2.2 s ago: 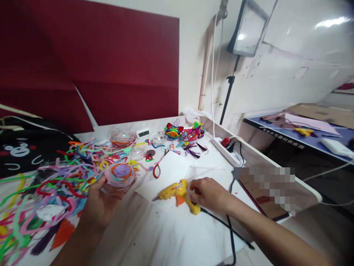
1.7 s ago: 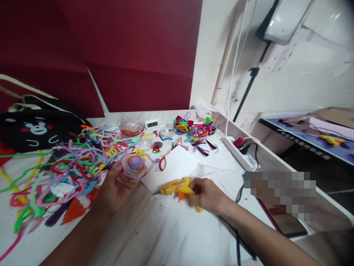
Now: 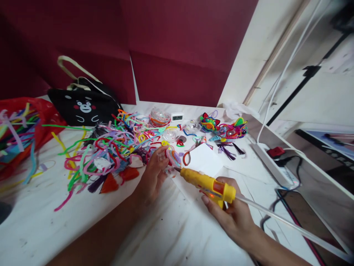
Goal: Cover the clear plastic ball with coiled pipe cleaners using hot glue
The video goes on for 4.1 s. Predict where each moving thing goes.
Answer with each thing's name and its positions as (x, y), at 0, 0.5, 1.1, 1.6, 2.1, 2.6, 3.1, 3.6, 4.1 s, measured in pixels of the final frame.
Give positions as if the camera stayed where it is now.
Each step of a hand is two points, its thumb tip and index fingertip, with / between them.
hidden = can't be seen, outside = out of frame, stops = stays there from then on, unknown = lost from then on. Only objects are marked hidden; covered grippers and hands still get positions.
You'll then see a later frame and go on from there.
clear plastic ball with coiled pipe cleaners: (171, 160) (174, 163) stops
yellow hot glue gun: (210, 185) (208, 191) (206, 196) (207, 197) (208, 198) (208, 198) (209, 199) (208, 202) (214, 195)
left hand: (171, 156)/(168, 149) (175, 158)/(172, 151) (176, 160)/(174, 154) (179, 163)/(174, 155) (180, 162)/(174, 154) (179, 163)/(173, 155) (181, 163)/(174, 156) (179, 164)/(173, 156) (177, 163)/(170, 155)
right hand: (202, 199)/(204, 189) (202, 199)/(204, 191) (202, 210)/(202, 200) (204, 212)/(204, 205) (204, 215)/(204, 201) (208, 211)/(208, 196) (205, 214)/(208, 199) (205, 218)/(205, 205) (205, 213)/(212, 192)

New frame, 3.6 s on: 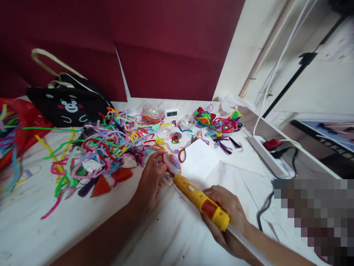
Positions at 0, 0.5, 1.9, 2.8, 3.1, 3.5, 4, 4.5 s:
yellow hot glue gun: (202, 202) (209, 194) (199, 179) stops
left hand: (171, 163)/(166, 155) (170, 162)/(163, 154) (166, 162)/(161, 152) (170, 168)/(164, 156) (172, 171)/(165, 156) stops
right hand: (200, 217)/(199, 205) (200, 212)/(206, 192) (177, 184)/(178, 176) (171, 173)/(177, 172) (172, 174)/(178, 173) (174, 177)/(179, 173) stops

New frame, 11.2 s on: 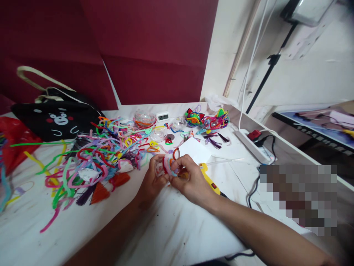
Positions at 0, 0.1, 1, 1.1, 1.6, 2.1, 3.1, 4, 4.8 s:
clear plastic ball with coiled pipe cleaners: (166, 166) (166, 166) (165, 166) (164, 166) (162, 165) (167, 170) (167, 173) (171, 170) (168, 170)
left hand: (168, 173)/(164, 158) (168, 173)/(163, 157) (167, 173)/(159, 155) (166, 174)/(157, 154) (160, 168)/(156, 151) (163, 174)/(160, 151) (166, 178)/(162, 151) (160, 170)/(160, 149) (175, 180)/(167, 153)
right hand: (171, 179)/(172, 172) (170, 179)/(172, 171) (170, 179)/(171, 172) (169, 180)/(170, 174) (170, 183)/(168, 169) (166, 192)/(163, 161) (168, 189)/(168, 161) (172, 188)/(174, 157) (172, 188)/(173, 153)

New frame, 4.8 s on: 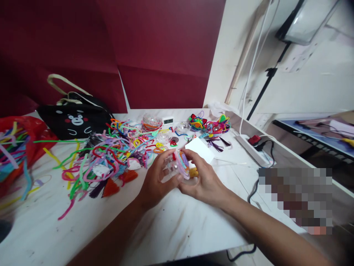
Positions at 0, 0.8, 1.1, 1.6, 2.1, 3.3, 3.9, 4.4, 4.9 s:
clear plastic ball with coiled pipe cleaners: (175, 166) (164, 152) (163, 152) (160, 151) (165, 156) (168, 162) stops
yellow hot glue gun: (195, 172) (199, 174) (202, 178) (205, 161) (229, 142) (207, 174) stops
white paper sheet: (199, 151) (199, 151) (185, 172) (188, 188) stops
left hand: (182, 174)/(175, 151) (168, 158)/(158, 143) (168, 158)/(158, 143) (162, 159)/(151, 141) (171, 161)/(160, 147) (177, 171)/(169, 154) (178, 171)/(172, 156) stops
right hand: (178, 182)/(180, 151) (208, 187)/(211, 185) (209, 183)/(212, 182) (211, 170)/(211, 165) (223, 159)/(227, 152) (199, 187)/(202, 179) (200, 189)/(200, 178) (200, 190)/(201, 175) (202, 190)/(202, 174)

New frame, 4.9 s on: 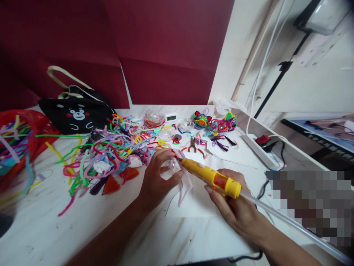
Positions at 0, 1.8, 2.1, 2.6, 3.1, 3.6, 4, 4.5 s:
clear plastic ball with coiled pipe cleaners: (172, 163) (169, 159) (172, 162) (176, 164) (178, 165) (178, 166) (180, 168) (181, 169)
yellow hot glue gun: (213, 178) (203, 167) (200, 167) stops
left hand: (180, 172)/(174, 156) (175, 163)/(168, 150) (178, 165)/(172, 152) (180, 168)/(175, 158) (182, 170)/(175, 159) (182, 170)/(176, 160) stops
right hand: (207, 194)/(208, 177) (206, 172)/(210, 171) (199, 169)/(194, 166) (187, 163)/(172, 155) (190, 166)/(174, 158) (190, 167)/(175, 159) (191, 168)/(178, 162) (193, 169)/(180, 163)

